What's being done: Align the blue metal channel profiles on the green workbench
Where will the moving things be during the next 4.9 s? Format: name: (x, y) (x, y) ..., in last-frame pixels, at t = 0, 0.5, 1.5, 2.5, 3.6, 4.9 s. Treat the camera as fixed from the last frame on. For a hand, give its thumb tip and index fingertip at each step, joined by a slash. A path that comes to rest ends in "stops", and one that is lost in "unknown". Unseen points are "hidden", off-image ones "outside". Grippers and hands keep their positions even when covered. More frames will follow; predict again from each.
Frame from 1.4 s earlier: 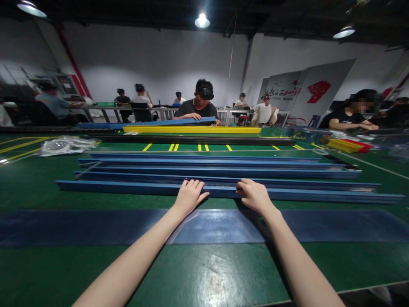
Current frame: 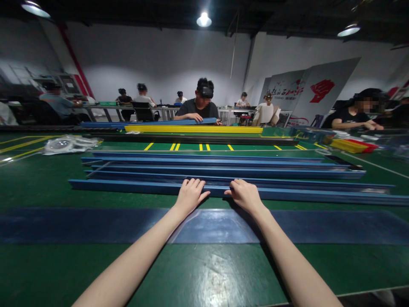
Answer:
long blue metal channel profile: (243, 189) (256, 190) stops
right hand: (226, 191)/(232, 191) (238, 191)/(245, 193) stops

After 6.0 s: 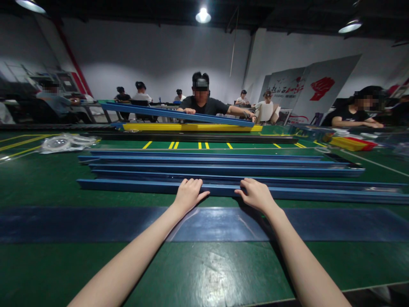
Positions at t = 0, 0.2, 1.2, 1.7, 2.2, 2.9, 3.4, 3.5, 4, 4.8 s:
long blue metal channel profile: (253, 189) (253, 189) (253, 189) (267, 190) (273, 190) (273, 191) (273, 191) (273, 191) (273, 191) (289, 191)
right hand: (237, 189)/(242, 191) (236, 190)/(241, 191) (226, 189)/(230, 190) (240, 189)/(244, 191) (243, 191)/(248, 192) (230, 191)/(235, 191) (229, 191)/(235, 191) (229, 191)/(235, 191) (230, 191)/(235, 190) (244, 189)/(249, 191)

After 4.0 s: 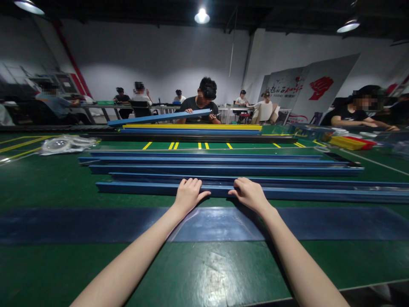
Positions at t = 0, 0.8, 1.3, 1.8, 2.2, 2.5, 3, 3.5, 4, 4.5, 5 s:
long blue metal channel profile: (273, 190) (288, 191) stops
right hand: (230, 191)/(235, 190) (244, 189)/(249, 191) (239, 191)/(247, 191) (229, 191)/(235, 190) stops

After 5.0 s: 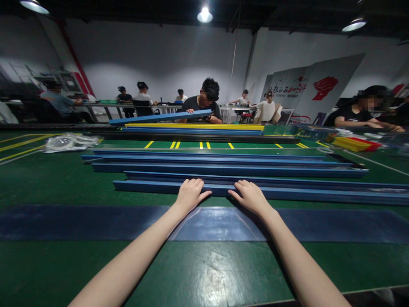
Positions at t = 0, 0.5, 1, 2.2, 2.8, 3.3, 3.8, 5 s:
long blue metal channel profile: (292, 192) (292, 192) (293, 192) (307, 193) (308, 192) (306, 191) (307, 191) (313, 192)
right hand: (230, 191)/(236, 192) (229, 191)/(236, 192) (227, 191)/(231, 190) (242, 189)/(247, 192) (238, 189)/(247, 192) (226, 191)/(232, 190) (225, 192)/(229, 191) (236, 190)/(241, 192)

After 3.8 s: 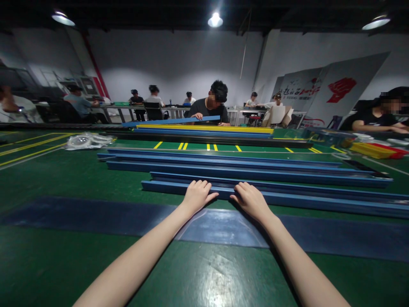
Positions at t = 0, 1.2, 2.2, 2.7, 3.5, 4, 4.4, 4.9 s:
long blue metal channel profile: (320, 199) (328, 200) (328, 199) (328, 198) (328, 199) stops
right hand: (232, 195)/(236, 194) (243, 193)/(248, 196) (234, 194)/(238, 193) stops

